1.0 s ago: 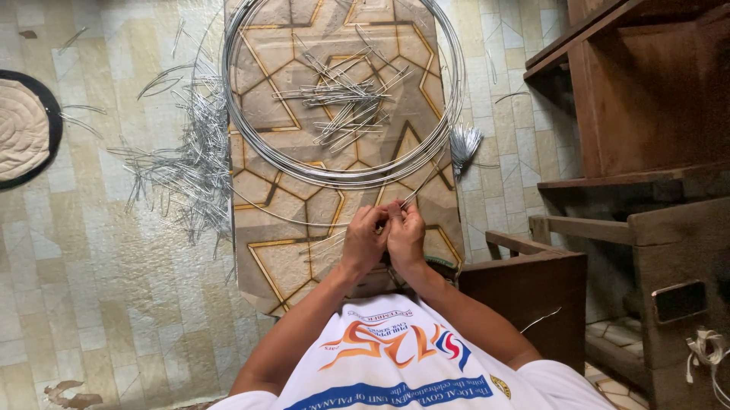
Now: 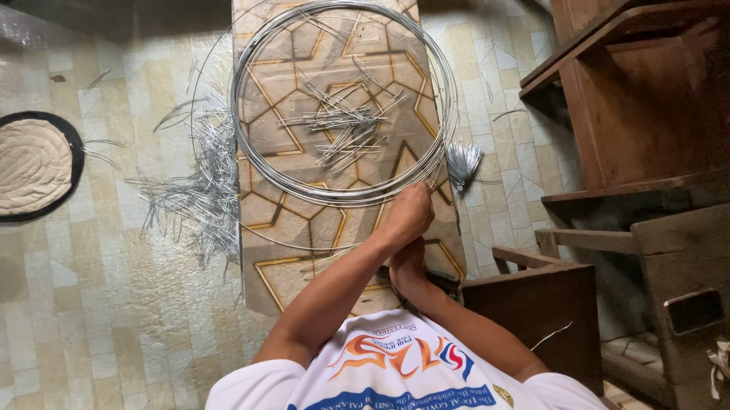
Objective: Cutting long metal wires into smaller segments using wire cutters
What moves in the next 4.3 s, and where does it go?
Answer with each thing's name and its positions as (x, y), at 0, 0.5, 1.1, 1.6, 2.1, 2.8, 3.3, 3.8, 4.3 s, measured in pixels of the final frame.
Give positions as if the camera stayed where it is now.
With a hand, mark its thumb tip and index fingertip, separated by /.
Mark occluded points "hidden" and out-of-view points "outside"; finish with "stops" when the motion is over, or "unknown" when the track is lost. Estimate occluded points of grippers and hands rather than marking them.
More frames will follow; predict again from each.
large coil of silver wire: (342, 102) (341, 101) (340, 107) (344, 101) (369, 168) (342, 124) (350, 113) (342, 133) (336, 128)
left hand: (428, 198)/(424, 200) (426, 204)/(423, 201) (394, 219)/(395, 215) (371, 261)/(374, 253) (385, 279)/(381, 280) (379, 227)/(380, 224) (376, 204)/(376, 202) (341, 226)/(341, 226) (343, 225)/(342, 222)
right hand: (391, 246)/(395, 244) (393, 260)/(397, 249) (431, 110)/(466, 98) (448, 84)/(450, 91) (475, 193)/(470, 195) (434, 156)/(432, 170) (429, 168)/(424, 181) (385, 240)/(383, 252) (351, 48)/(349, 50)

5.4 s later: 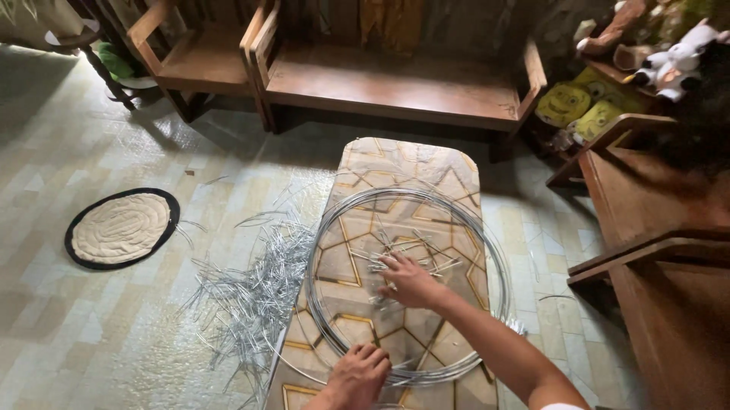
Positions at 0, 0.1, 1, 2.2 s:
left hand: (384, 379)/(384, 371) (383, 382)/(385, 373) (392, 353)/(392, 353) (378, 374)/(369, 374)
right hand: (377, 291)/(376, 270) (380, 316)/(379, 299) outside (434, 379)/(433, 386)

